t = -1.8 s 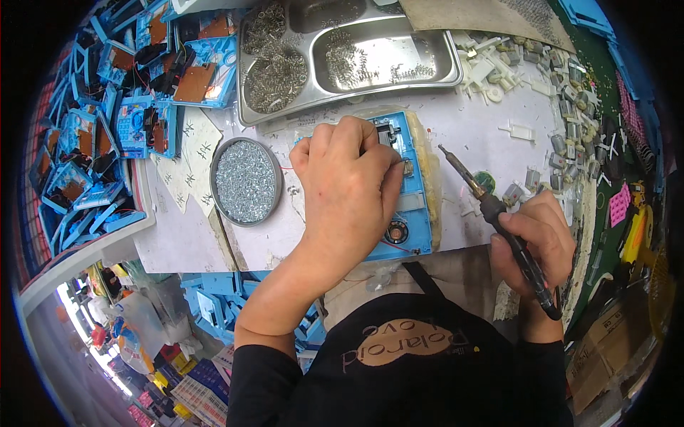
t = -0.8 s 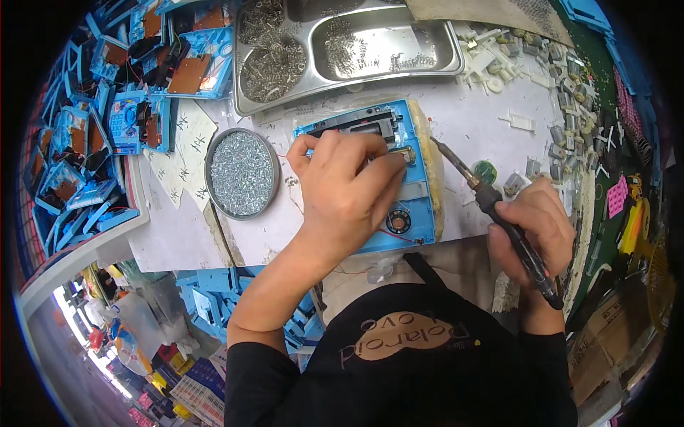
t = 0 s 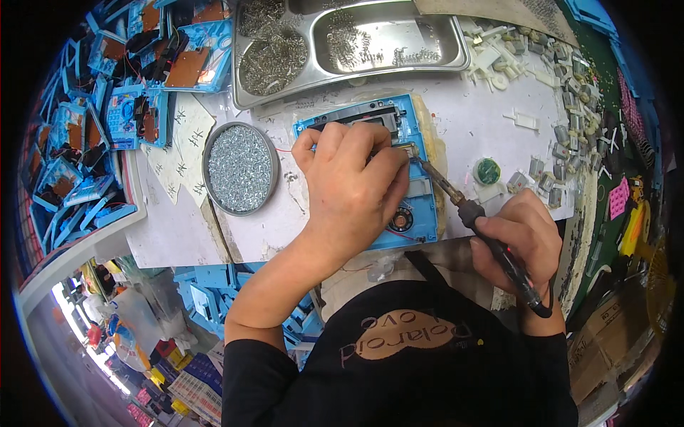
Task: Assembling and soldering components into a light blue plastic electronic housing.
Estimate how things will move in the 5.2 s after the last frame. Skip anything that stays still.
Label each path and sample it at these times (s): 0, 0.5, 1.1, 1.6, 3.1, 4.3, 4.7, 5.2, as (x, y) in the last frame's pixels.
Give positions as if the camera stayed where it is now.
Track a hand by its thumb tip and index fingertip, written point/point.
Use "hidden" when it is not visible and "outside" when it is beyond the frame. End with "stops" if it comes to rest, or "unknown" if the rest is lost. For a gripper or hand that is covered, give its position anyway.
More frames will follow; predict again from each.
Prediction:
black soldering iron: (482, 227) (489, 236) (478, 228) (497, 232) (505, 213) (464, 161) (454, 204) (450, 203)
thin red wire: (284, 148) (284, 148) (284, 148) (284, 148) hidden hidden (361, 145) (362, 144)
left hand: (395, 170)/(400, 160) (397, 169)/(400, 160) (397, 170)/(400, 162) (397, 169)/(400, 163) (373, 176)/(372, 152) (367, 157)/(357, 155) (360, 150)/(352, 150) (358, 150)/(349, 148)
right hand: (474, 233)/(481, 221) (482, 239)/(485, 235) (473, 234)/(478, 225) (488, 235)/(498, 227) (495, 228)/(511, 203) (446, 186)/(453, 142) (446, 213)/(450, 189) unknown

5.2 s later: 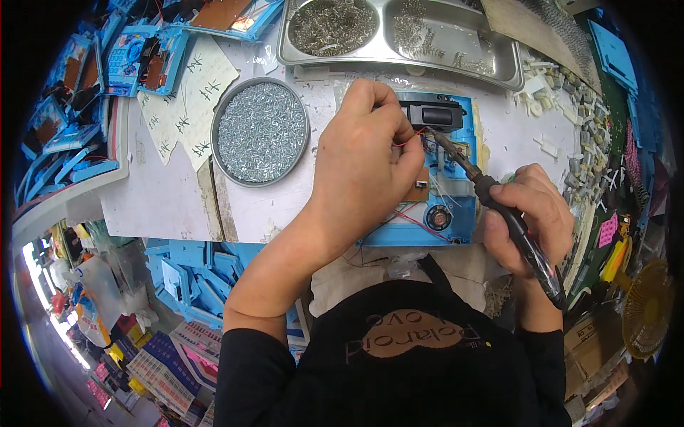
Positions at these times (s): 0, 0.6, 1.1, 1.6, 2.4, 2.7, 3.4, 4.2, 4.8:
black soldering iron: (504, 209) (499, 207) (512, 204) (521, 201) (508, 191) (507, 190) (522, 202) (521, 202) (530, 194)
thin red wire: (417, 133) (410, 137) (408, 139) (405, 138) (400, 133) (402, 134) (400, 136) (400, 135) (417, 135)

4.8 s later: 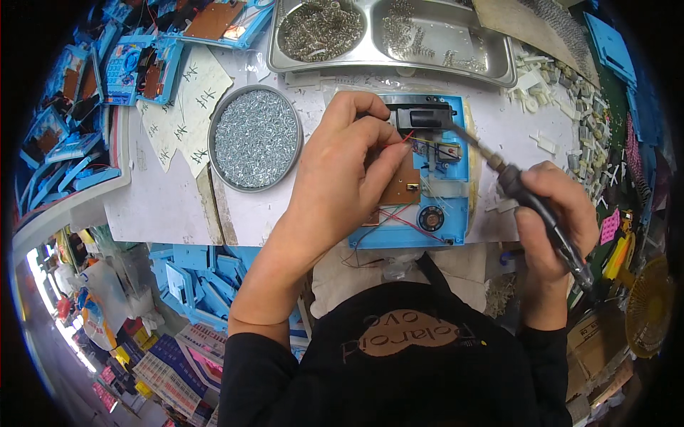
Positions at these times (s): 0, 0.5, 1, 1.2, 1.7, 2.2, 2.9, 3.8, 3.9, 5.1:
black soldering iron: (523, 193) (411, 121) (449, 127) (479, 134) (512, 148) (500, 199) (497, 193) (504, 201) (505, 201) (547, 179)
thin red wire: (407, 137) hidden hidden hidden hidden hidden hidden hidden hidden (379, 129)
thin blue wire: hidden hidden (416, 144) (417, 143) (411, 137) (412, 138) (411, 138) (412, 139) (412, 139) (387, 139)
left hand: (397, 149)/(392, 141) (386, 143)/(381, 131) (403, 153)/(407, 140) (402, 153)/(405, 142) (402, 148)/(398, 138) (401, 144)/(396, 138) (401, 145)/(395, 137) (402, 144)/(396, 138) (402, 145)/(395, 140) (430, 190)/(434, 179)
right hand: (506, 212)/(521, 172) (415, 160)/(384, 119) (434, 148)/(429, 107) (450, 158)/(461, 120) (470, 180)/(505, 142) (482, 199)/(492, 180) (479, 194)/(490, 172) (488, 206)/(502, 182) (490, 207)/(503, 182) (526, 210)/(549, 175)

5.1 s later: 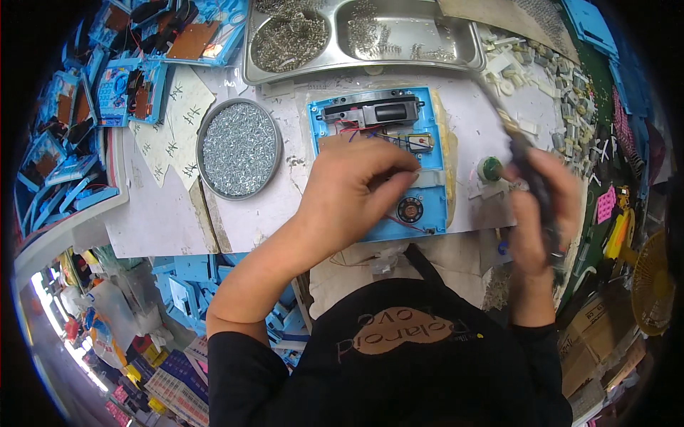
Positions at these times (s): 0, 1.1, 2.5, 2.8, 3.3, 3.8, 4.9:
black soldering iron: (524, 158) (498, 232) (504, 236) (503, 232) (517, 240) (559, 238) (648, 195)
left hand: (407, 183)/(409, 171) (395, 200)/(402, 191) (399, 210)/(409, 198) (393, 210)/(408, 200) (391, 214)/(405, 202) (397, 206)/(408, 197) (338, 180)/(332, 170)
right hand: (505, 192)/(525, 154) (490, 236)/(490, 220) (495, 239)/(497, 222) (489, 235)/(489, 219) (508, 243)/(513, 223) (562, 247)/(564, 224) (642, 183)/(644, 179)

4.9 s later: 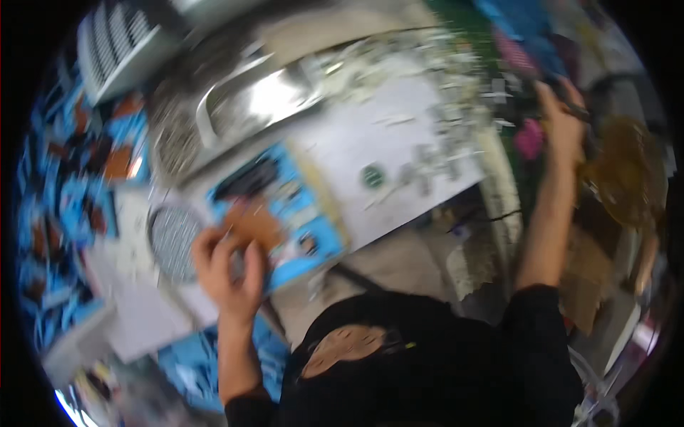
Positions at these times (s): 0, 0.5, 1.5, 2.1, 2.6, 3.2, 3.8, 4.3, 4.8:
light blue plastic back cover: (511, 16) (511, 16) (511, 16) (511, 16) outside (399, 119) (251, 224) (263, 219) (268, 222)
left hand: (251, 242)/(242, 236) (295, 254)/(298, 235) (284, 219)/(286, 197) (276, 230)/(282, 201) (279, 224)/(275, 209) (269, 205)/(260, 187) (250, 238)/(217, 202) (267, 231)/(210, 199) (271, 251)/(225, 225)
right hand: (552, 95)/(555, 90) (318, 194)/(324, 183) (301, 188)/(310, 177) outside outside (519, 152)/(511, 59) (329, 228)/(326, 158) (327, 203)/(318, 160) (331, 220)/(298, 189)

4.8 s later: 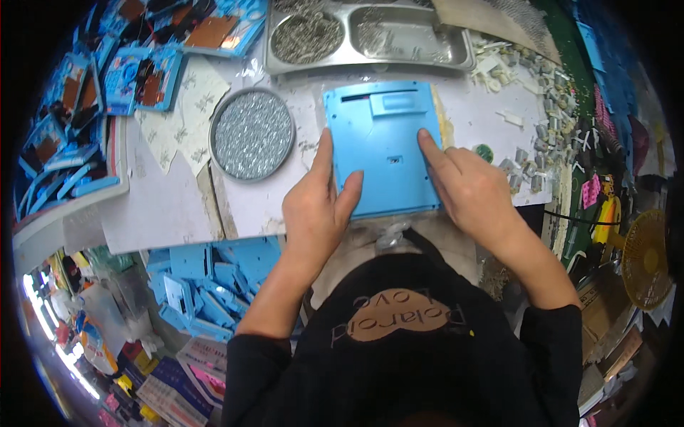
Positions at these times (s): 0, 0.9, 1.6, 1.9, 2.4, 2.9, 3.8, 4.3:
left hand: (361, 180)/(321, 135) (263, 153)/(257, 151) (280, 146)/(280, 143) (383, 139)/(385, 132) (377, 158)/(374, 155) (325, 125)/(328, 117) (390, 146)/(388, 135) (260, 143)/(253, 142)
right hand: (436, 175)/(424, 133) (278, 125)/(271, 119) (432, 90)/(432, 81) (434, 120)/(437, 103) (422, 151)/(428, 136) (431, 79)/(433, 71) (426, 85)/(422, 74) (279, 107)/(279, 104)

